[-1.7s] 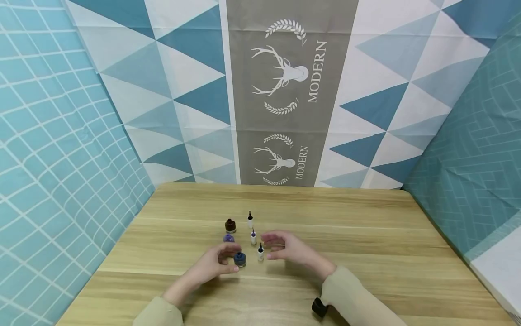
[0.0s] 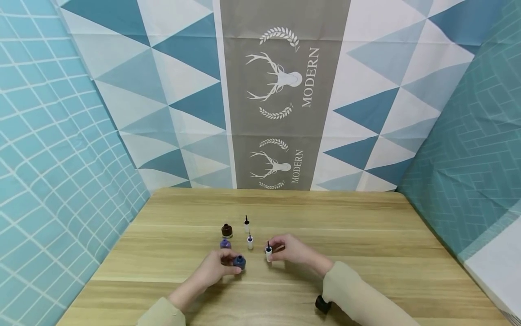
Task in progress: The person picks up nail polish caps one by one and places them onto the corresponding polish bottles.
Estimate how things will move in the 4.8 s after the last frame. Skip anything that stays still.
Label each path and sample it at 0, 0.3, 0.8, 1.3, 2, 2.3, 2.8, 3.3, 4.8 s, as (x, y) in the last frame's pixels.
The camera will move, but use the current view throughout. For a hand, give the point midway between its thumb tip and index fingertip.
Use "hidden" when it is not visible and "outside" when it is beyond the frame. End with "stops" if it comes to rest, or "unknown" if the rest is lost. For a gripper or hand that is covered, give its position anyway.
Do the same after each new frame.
dark blue nail polish bottle: (239, 263) (240, 260) (243, 252) (250, 243) (268, 232) (273, 228) (280, 230) (286, 236) (288, 241)
white nail polish cap with brush: (269, 254) (275, 249) (292, 237) (309, 226) (320, 215) (322, 212) (323, 206) (320, 211) (319, 223)
left hand: (236, 268) (237, 264) (240, 256) (246, 247) (265, 235) (271, 231) (278, 232) (283, 239) (286, 244)
right hand: (262, 258) (268, 253) (285, 241) (304, 229) (316, 219) (318, 216) (322, 211) (319, 213) (313, 227)

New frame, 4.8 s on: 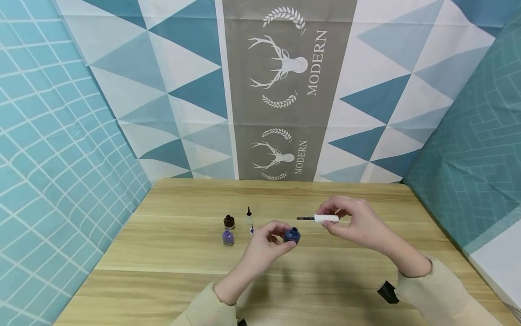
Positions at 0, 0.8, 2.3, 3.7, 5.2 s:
dark blue nail polish bottle: (292, 236) (293, 237) (295, 238) (298, 240) (303, 240)
white nail polish cap with brush: (324, 218) (323, 220) (319, 223) (314, 227) (307, 224)
right hand: (318, 222) (316, 223) (312, 227) (305, 233) (298, 229)

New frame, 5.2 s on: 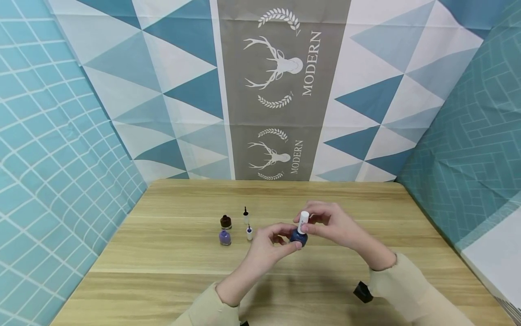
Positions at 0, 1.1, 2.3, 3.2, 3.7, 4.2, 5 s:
right hand: (294, 227) (293, 221) stops

